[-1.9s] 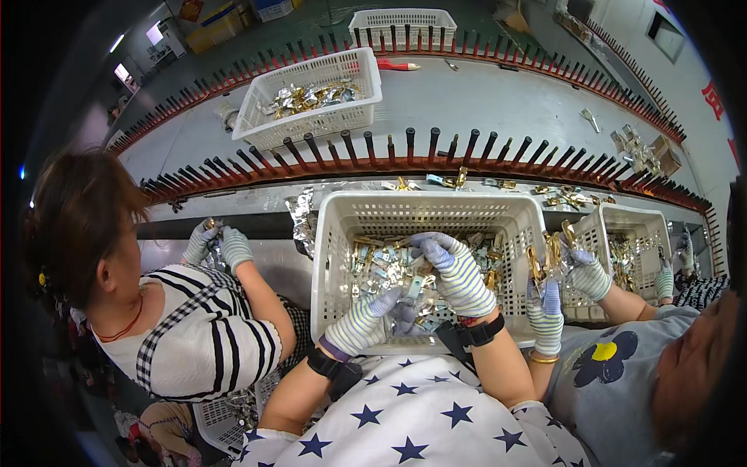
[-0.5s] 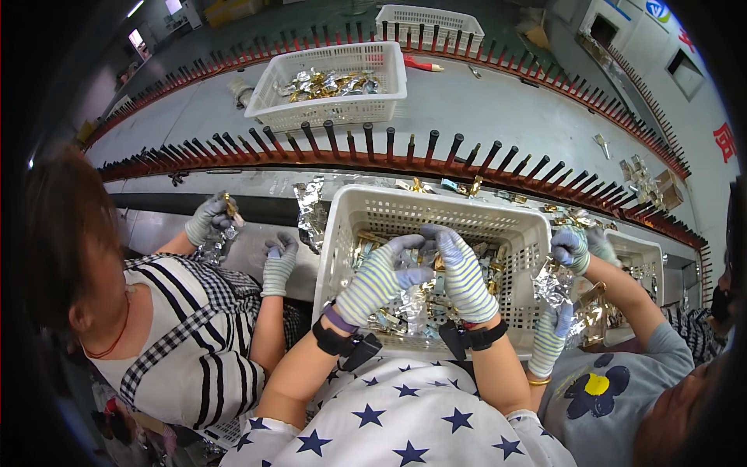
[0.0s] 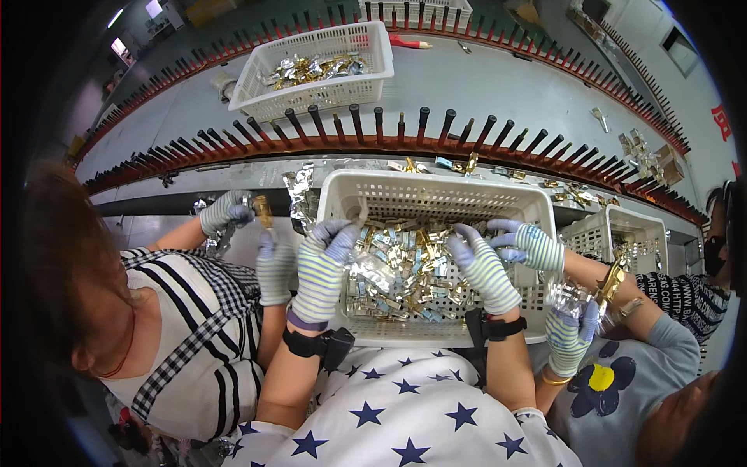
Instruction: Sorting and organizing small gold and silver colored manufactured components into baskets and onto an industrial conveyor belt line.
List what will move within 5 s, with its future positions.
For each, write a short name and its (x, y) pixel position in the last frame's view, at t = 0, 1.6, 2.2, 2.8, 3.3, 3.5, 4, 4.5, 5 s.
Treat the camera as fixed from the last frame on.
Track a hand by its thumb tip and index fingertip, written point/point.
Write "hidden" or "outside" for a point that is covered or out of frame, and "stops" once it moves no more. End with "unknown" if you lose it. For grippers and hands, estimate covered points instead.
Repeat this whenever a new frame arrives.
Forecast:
silver foil scrap: (369, 269) (304, 174) (303, 181) (303, 187) (304, 189) hidden hidden hidden hidden
left hand: (350, 232)/(353, 230) (300, 177)/(303, 178) (291, 185)/(288, 176) (300, 213)/(301, 190) (284, 186)/(268, 169) (307, 157)/(300, 144) (335, 261)/(328, 236) (343, 277)/(328, 246) (384, 280)/(383, 255)
right hand: (449, 242)/(458, 226) (454, 260)/(442, 253) (444, 253)/(434, 250) (434, 257)/(425, 255) (436, 266)/(428, 260) (434, 279)/(425, 273) (489, 314)/(482, 308) (487, 350)/(486, 341) (472, 354)/(473, 343)

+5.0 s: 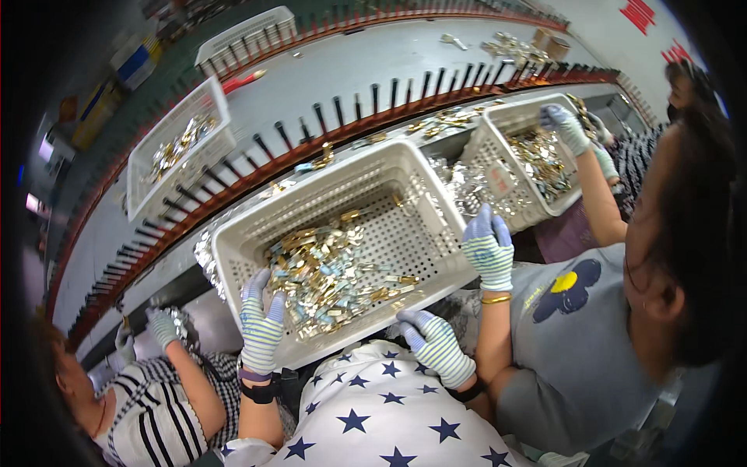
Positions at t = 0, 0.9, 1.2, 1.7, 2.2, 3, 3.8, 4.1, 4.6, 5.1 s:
white perforated plastic basket: (341, 255) (345, 258) (348, 252) (344, 248) (343, 250) (351, 302) (345, 266) (344, 261) stops
left hand: (277, 300)/(265, 279) (317, 268)/(318, 250) (338, 287)/(341, 268) (409, 329)/(408, 304) (341, 240)/(337, 216) (307, 208)/(302, 187) (319, 204)/(316, 182) (312, 206)/(310, 184) (310, 199)/(309, 180) (305, 192)/(296, 171)
right hand: (407, 327)/(403, 316) (432, 322)/(431, 314) (435, 333)/(436, 323) (473, 337)/(471, 327) (449, 307)/(468, 275) (473, 384)/(477, 367) (464, 210)/(477, 187) (427, 119)/(427, 106) (430, 140)/(424, 133) (400, 101)/(401, 97)

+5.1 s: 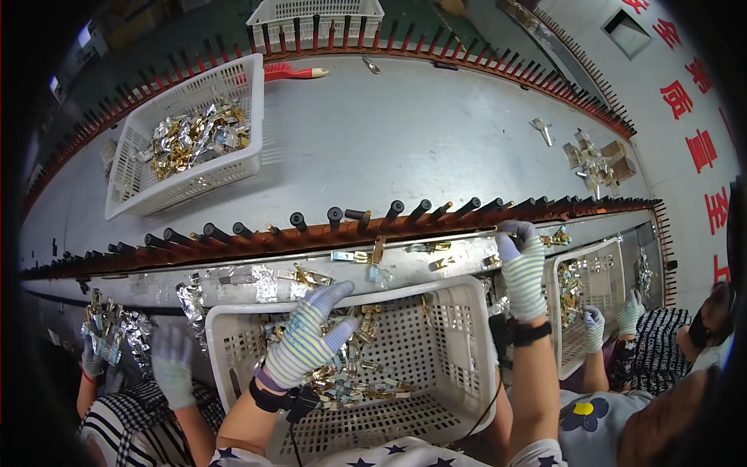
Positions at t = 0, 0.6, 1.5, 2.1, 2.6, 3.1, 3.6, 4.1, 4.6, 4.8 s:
gold metal clip: (495, 230) (403, 327) (393, 355) hidden hidden hidden hidden hidden hidden hidden
left hand: (354, 327)/(349, 287) (390, 356)/(390, 328) (388, 384)/(381, 348) (380, 383)/(374, 353) (397, 396)/(389, 365) (410, 408)/(393, 377) (421, 409)/(399, 383) (411, 412)/(388, 386) (407, 420)/(381, 392) (399, 423)/(375, 394)
right hand: (502, 237)/(505, 233) (428, 313)/(411, 314) (459, 305)/(441, 299) (479, 282)/(470, 272) (515, 308)/(504, 296) (525, 300)/(523, 284) (492, 262)/(489, 249) (473, 260)/(472, 246) (463, 282)/(455, 270) (449, 307)/(440, 295)

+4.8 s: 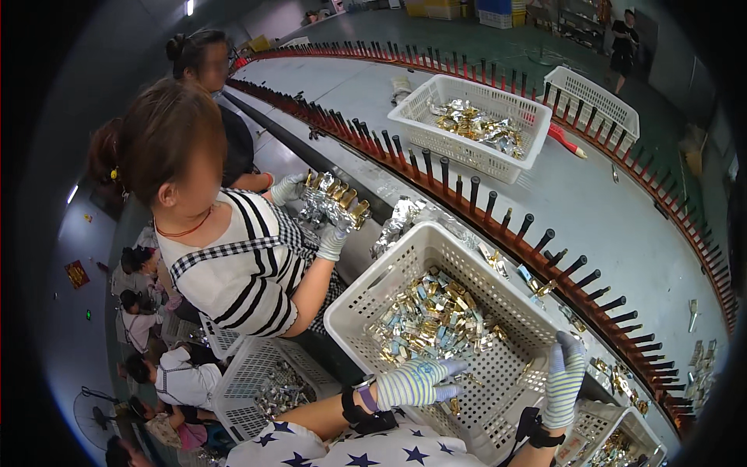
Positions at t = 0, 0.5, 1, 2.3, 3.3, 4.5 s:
white perforated plastic basket: (449, 339) (449, 339) (449, 339) (478, 353) (477, 348) (461, 343)
white perforated plastic basket: (616, 441) (616, 441) (616, 441) outside stops
left hand: (461, 391)/(465, 364) (456, 402)/(469, 378) (456, 402)/(472, 380) (516, 453)/(531, 430) (506, 452)/(521, 431) (379, 425)/(390, 421)
right hand: (562, 350)/(564, 338) (539, 392)/(546, 379) (552, 439)/(572, 423) (559, 466)/(578, 456) outside (513, 434)/(517, 420)

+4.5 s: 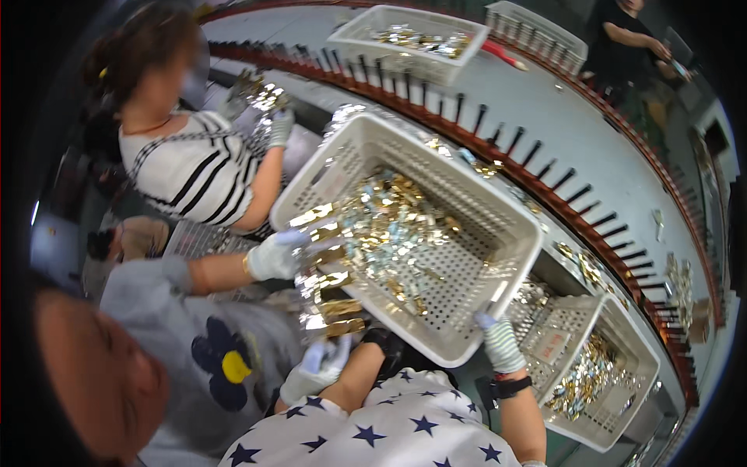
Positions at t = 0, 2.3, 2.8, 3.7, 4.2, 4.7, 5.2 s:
white perforated plastic basket: (406, 236) (417, 230) (445, 237) (540, 155) (627, 204) (650, 215) (647, 307)
left hand: (336, 336)/(347, 331) (345, 301)/(372, 300) (362, 305)/(366, 290) (326, 268)/(337, 247) (650, 410)/(648, 296) unknown
right hand: (480, 319)/(481, 307) (477, 331)/(477, 318) (532, 370)/(532, 344) (604, 427)/(593, 401) (595, 433)/(582, 403) (589, 435)/(579, 407) (566, 427)/(550, 413)

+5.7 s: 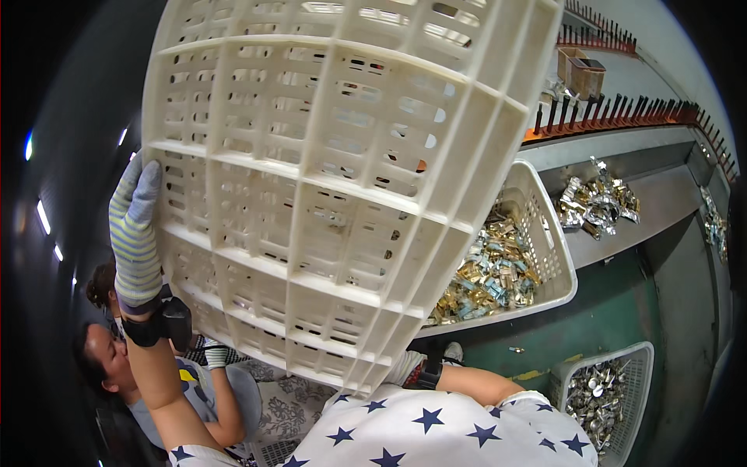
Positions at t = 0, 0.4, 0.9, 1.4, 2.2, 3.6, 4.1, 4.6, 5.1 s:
white perforated plastic basket: (338, 187) (241, 193) (204, 248) (212, 181) (273, 122) (286, 139) stops
white perforated plastic basket: (502, 257) (502, 257) (502, 257) (502, 257) (502, 257) (481, 273) (463, 270) (460, 255) (430, 284)
left hand: (153, 170)/(167, 148) (119, 235)/(132, 217) (136, 343)/(137, 325) (177, 301)/(151, 285) (242, 322)/(251, 314) (298, 306)/(311, 304) (354, 307)/(358, 284) (361, 308)/(362, 289) (351, 371)/(342, 350)
right hand: (358, 335)/(333, 341) (343, 338)/(319, 333) (332, 332)/(314, 333) (272, 211)/(275, 206) (300, 95)/(310, 92) (460, 296)/(466, 271) (562, 286)/(583, 265) (560, 261)/(554, 249) (526, 210)/(526, 198)

